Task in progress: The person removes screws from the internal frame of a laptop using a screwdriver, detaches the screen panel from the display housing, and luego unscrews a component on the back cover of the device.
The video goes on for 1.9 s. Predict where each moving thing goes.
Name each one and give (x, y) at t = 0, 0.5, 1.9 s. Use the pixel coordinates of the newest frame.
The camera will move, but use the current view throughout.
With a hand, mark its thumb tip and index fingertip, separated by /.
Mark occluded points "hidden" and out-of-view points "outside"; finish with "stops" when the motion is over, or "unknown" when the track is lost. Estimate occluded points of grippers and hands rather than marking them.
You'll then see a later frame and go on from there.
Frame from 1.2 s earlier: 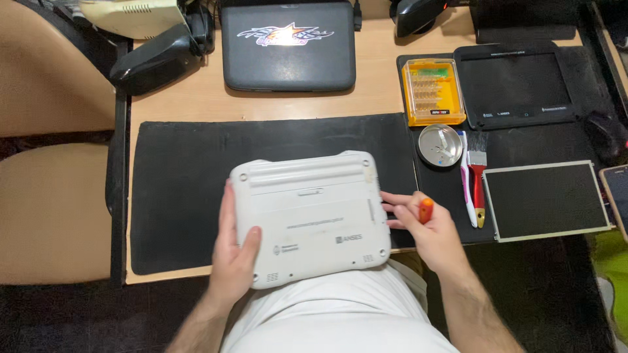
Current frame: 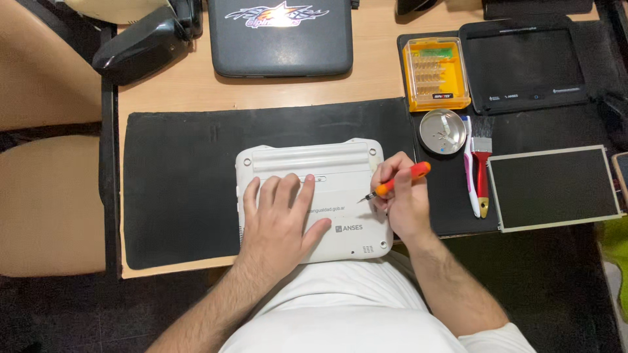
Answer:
orange and red screwdriver: (394, 181) (386, 183) (345, 203)
left hand: (329, 221)/(312, 180) (340, 227)/(317, 182) (345, 239)/(322, 180)
right hand: (409, 167)/(385, 177) (381, 174)/(376, 179) (340, 200)/(331, 196)

